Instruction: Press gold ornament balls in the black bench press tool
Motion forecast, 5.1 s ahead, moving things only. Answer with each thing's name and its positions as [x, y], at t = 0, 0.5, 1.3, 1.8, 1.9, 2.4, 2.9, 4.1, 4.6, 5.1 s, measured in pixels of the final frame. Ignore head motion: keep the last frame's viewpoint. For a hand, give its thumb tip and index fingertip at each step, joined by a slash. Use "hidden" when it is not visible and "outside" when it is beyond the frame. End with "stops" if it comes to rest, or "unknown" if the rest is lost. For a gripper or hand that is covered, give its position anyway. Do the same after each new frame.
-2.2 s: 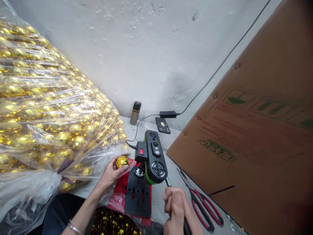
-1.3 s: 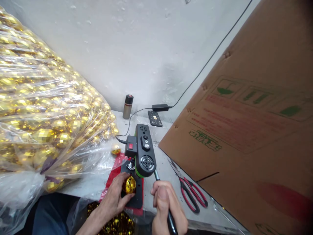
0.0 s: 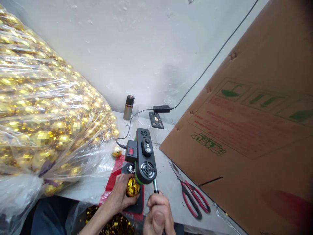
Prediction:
gold faceted ornament ball: [133, 187] [133, 186] [133, 186] [125, 212] [119, 227] hidden hidden hidden hidden hidden
gold faceted ornament ball: [116, 153] [116, 153] [116, 153] [116, 153] [116, 153] [116, 153] [120, 169] [132, 186] stops
bench press lever with black grip: [158, 204] [158, 206] [151, 205] [165, 211] [163, 210] [160, 207] [165, 207] [164, 209] [159, 207] [158, 206]
left hand: [133, 194]/[134, 181] [134, 194]/[134, 180] [136, 194]/[135, 177] [129, 230]/[127, 195] [119, 204]/[118, 181] [116, 155]/[117, 153] [120, 169]/[119, 161] [133, 194]/[133, 180] stops
right hand: [160, 209]/[147, 219] [159, 209]/[147, 218] [149, 209]/[141, 212] [162, 196]/[153, 213] [160, 198]/[150, 211] [160, 199]/[148, 213] [164, 194]/[155, 216] [160, 200]/[152, 215] [158, 209]/[146, 218] [159, 209]/[148, 219]

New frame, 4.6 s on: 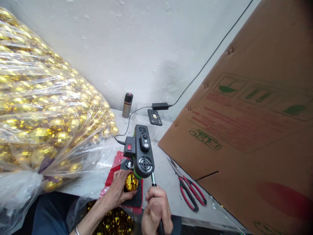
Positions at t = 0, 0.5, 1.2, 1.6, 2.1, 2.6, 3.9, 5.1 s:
gold faceted ornament ball: [132, 182] [132, 182] [131, 182] [132, 182] [131, 182] [120, 207] hidden hidden
gold faceted ornament ball: hidden hidden hidden hidden hidden hidden [97, 151] [117, 175]
bench press lever with black grip: [156, 199] [156, 198] [156, 197] [156, 197] [148, 197] [158, 198] [157, 199] [161, 201]
left hand: [132, 190]/[133, 174] [131, 190]/[132, 175] [132, 191]/[133, 176] [132, 191]/[133, 176] [133, 191]/[134, 176] [111, 181]/[112, 169] [102, 153]/[100, 152] [118, 172]/[119, 171]
right hand: [156, 201]/[145, 209] [157, 201]/[146, 210] [156, 200]/[145, 210] [156, 201]/[146, 211] [145, 204]/[139, 206] [156, 193]/[146, 207] [154, 196]/[145, 209] [158, 191]/[148, 205]

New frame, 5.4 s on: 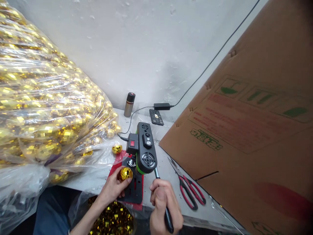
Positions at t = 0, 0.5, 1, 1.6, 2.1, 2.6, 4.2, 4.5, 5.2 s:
gold faceted ornament ball: [126, 175] [130, 179] [132, 179] [133, 180] [133, 180] [134, 180] [123, 200] hidden hidden
gold faceted ornament ball: [117, 149] [117, 149] [117, 149] [117, 149] [117, 149] [117, 149] [117, 149] [119, 148] [130, 176]
bench press lever with black grip: [162, 196] [162, 196] [161, 195] [157, 192] [157, 193] [157, 192] hidden hidden [164, 195]
left hand: [130, 177]/[127, 168] [129, 188]/[131, 171] [133, 186]/[134, 175] [132, 187]/[133, 174] [133, 187]/[133, 176] [133, 188]/[133, 176] [123, 179]/[122, 162] [122, 149]/[121, 147] [132, 181]/[129, 168]
right hand: [159, 188]/[148, 199] [158, 189]/[149, 200] [159, 190]/[149, 201] [159, 197]/[147, 206] stops

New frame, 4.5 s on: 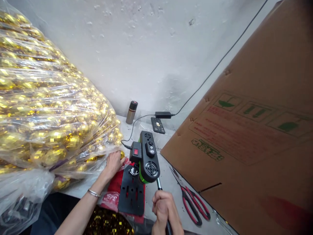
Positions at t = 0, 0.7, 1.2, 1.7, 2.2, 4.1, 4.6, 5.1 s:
gold faceted ornament ball: [121, 155] [132, 185] [134, 189] [135, 189] [135, 189] [128, 213] hidden hidden
gold faceted ornament ball: hidden hidden hidden hidden hidden hidden [104, 154] [117, 178]
bench press lever with black grip: hidden [168, 206] [167, 206] [161, 203] [160, 203] hidden hidden [163, 202]
left hand: [124, 157]/[122, 154] [133, 190]/[130, 176] [133, 196]/[135, 181] [135, 197]/[136, 184] [134, 197]/[136, 184] [109, 172]/[114, 167] [106, 154]/[109, 151] [119, 176]/[120, 171]

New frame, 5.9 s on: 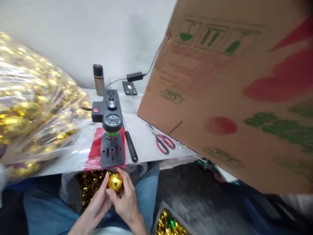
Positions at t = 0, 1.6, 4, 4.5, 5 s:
bench press lever with black grip: [130, 142] [130, 142] [133, 146] [106, 126] [113, 133]
left hand: [112, 174]/[120, 175] [85, 176]/[86, 171] [117, 153]/[116, 144] [120, 154]/[117, 146] [119, 155]/[118, 147]

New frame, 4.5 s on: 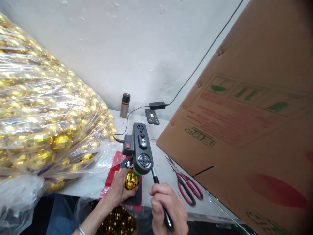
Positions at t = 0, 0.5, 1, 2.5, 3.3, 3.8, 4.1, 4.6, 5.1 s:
gold faceted ornament ball: hidden hidden hidden hidden hidden [123, 182] [128, 181] [131, 181] [131, 182]
left hand: [134, 187]/[133, 176] [133, 188]/[133, 177] [133, 188]/[133, 178] [131, 197]/[131, 179] unknown
right hand: [153, 203]/[147, 202] [156, 200]/[145, 208] [156, 201]/[144, 212] unknown

